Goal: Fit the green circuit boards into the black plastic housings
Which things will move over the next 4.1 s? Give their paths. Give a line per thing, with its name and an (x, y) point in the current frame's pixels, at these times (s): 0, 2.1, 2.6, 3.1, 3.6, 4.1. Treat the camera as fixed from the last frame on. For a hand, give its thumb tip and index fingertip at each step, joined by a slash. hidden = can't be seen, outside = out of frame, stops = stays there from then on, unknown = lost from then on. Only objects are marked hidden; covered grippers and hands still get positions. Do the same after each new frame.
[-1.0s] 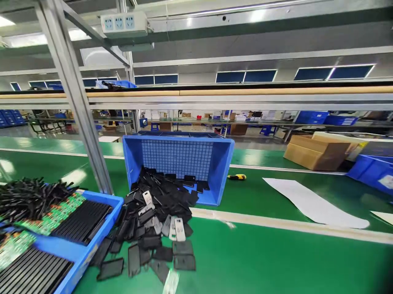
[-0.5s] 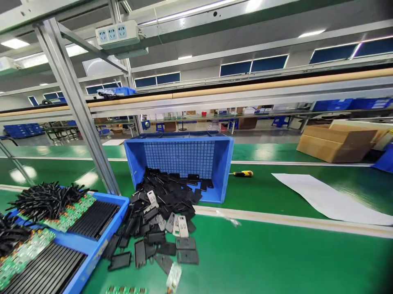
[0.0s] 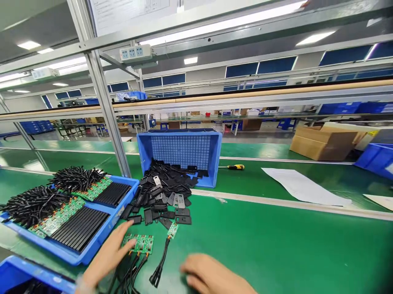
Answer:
four-board green circuit panel with cables: (139, 243) hidden (181, 222) (184, 225) (184, 225) (190, 224)
green circuit board with black cables: (173, 231) (135, 219) (138, 216) stops
right hand: (189, 281)/(184, 276) (138, 231)/(131, 228) (186, 214)/(179, 220) (190, 217)/(188, 230) (186, 222)/(182, 222) (190, 216)/(189, 223)

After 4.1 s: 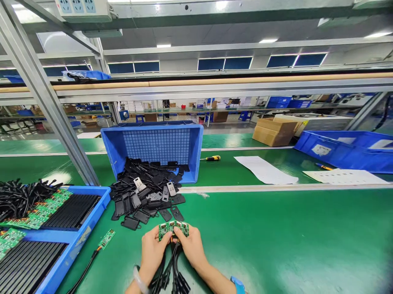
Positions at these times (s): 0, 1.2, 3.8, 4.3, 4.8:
four-board green circuit panel with cables: (173, 230) (177, 227) (103, 239) stops
five-board green circuit panel with cables: (9, 242) (9, 242) outside (130, 221) (163, 223)
left hand: (173, 232)/(170, 232) (174, 235)/(173, 228) outside (96, 231)/(95, 216) (151, 255)/(148, 248)
right hand: (173, 227)/(173, 232) (173, 226)/(172, 227) (162, 259)/(159, 263) (169, 275)/(158, 237) (193, 226)/(178, 236)

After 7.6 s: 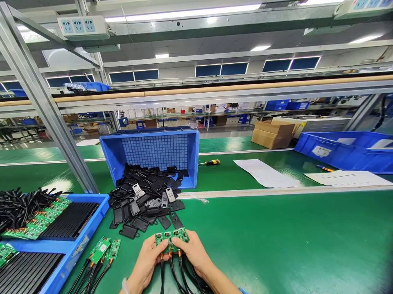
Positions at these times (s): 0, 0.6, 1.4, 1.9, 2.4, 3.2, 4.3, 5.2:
five-board green circuit panel with cables: (171, 239) (172, 241) (175, 241) (175, 237) (132, 241) (102, 248) stops
green circuit board with black cables: hidden hidden hidden hidden (177, 249) (172, 237) (167, 231) (166, 238)
black plastic housing shell: hidden hidden hidden hidden hidden (143, 223) (165, 232) (165, 238)
left hand: (171, 241)/(169, 241) (172, 243)/(169, 244) (176, 250)/(172, 248) (181, 260)/(166, 232) (121, 263)/(122, 230) (145, 228)/(144, 226) (168, 234)/(163, 219) (165, 229)/(166, 227)
right hand: (171, 240)/(173, 240) (172, 237)/(173, 242) (170, 241)/(174, 245) (173, 234)/(170, 231) (176, 258)/(174, 252) (185, 244)/(186, 244) (177, 239)/(181, 241) (172, 247)/(177, 248)

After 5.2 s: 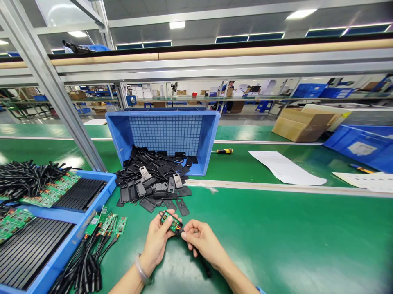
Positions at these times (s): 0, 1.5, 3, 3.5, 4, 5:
green circuit board with black cables: (173, 223) (172, 223) (178, 234) (178, 233) (178, 233) (173, 221)
black plastic housing shell: (171, 223) (172, 223) (177, 233) (177, 232) (177, 232) (173, 221)
left hand: (172, 216)/(173, 212) (174, 217)/(172, 214) (181, 234)/(182, 235) (180, 235)/(181, 235) (180, 235)/(181, 235) (179, 224)/(175, 216)
right hand: (179, 234)/(184, 233) (177, 235)/(182, 244) (184, 230)/(183, 230) (184, 230)/(183, 231) (183, 230)/(182, 230) (214, 189)/(214, 192)

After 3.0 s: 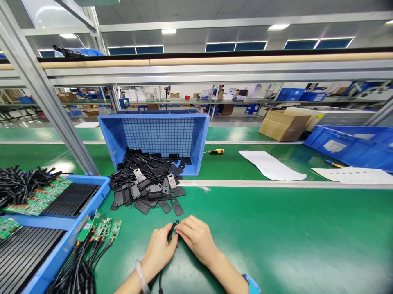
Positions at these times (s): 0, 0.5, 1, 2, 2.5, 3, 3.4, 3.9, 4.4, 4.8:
green circuit board with black cables: (173, 233) (173, 232) (173, 232) (167, 221) (166, 219) (171, 222) (175, 225) (176, 230) (177, 226) (205, 210)
black plastic housing shell: (172, 232) (172, 231) (172, 231) (167, 221) (166, 219) (171, 223) (175, 226) (176, 230) (177, 226) (205, 210)
black plastic housing cover: (177, 207) (177, 207) (177, 207) (177, 207) (177, 204) (178, 218) (175, 224) (177, 229) (178, 226) (205, 210)
left hand: (176, 234)/(177, 235) (175, 235)/(176, 235) (175, 235)/(177, 235) (174, 223)/(170, 216) (174, 225)/(168, 214) (180, 239)/(177, 220) (184, 243)/(180, 222) (183, 240)/(182, 221) (186, 241)/(181, 221) (144, 237)/(147, 227)
right hand: (178, 229)/(178, 230) (178, 229)/(178, 230) (178, 229)/(177, 230) (207, 188)/(207, 191) (174, 210)/(179, 201) (182, 212)/(181, 203) (178, 222)/(180, 214) (180, 216)/(179, 224) (177, 220)/(176, 215) (213, 215)/(208, 201)

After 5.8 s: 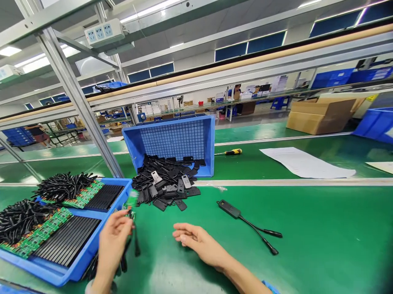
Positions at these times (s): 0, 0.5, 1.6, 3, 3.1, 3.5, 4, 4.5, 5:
green circuit board with black cables: (131, 203) (188, 203) (181, 211) (185, 221) (190, 225) (184, 211) (183, 212) (180, 217) (179, 216)
black plastic housing shell: hidden (154, 192) (180, 213) (184, 224) (183, 227) (182, 216) (183, 213) (181, 218) (179, 217)
left hand: (133, 221)/(128, 214) (161, 206)/(163, 206) (183, 212)/(182, 204) (188, 217)/(189, 217) (187, 218)/(191, 222) (185, 217)/(183, 206) (185, 216)/(183, 204) (182, 211)/(181, 210) (181, 211)/(179, 210)
right hand: (181, 235)/(175, 227) (196, 214)/(195, 209) (196, 223)/(189, 216) (193, 227)/(185, 228) (196, 224)/(187, 226) (198, 221)/(190, 212) (194, 227)/(187, 217) (187, 234)/(193, 233) (187, 227)/(188, 238)

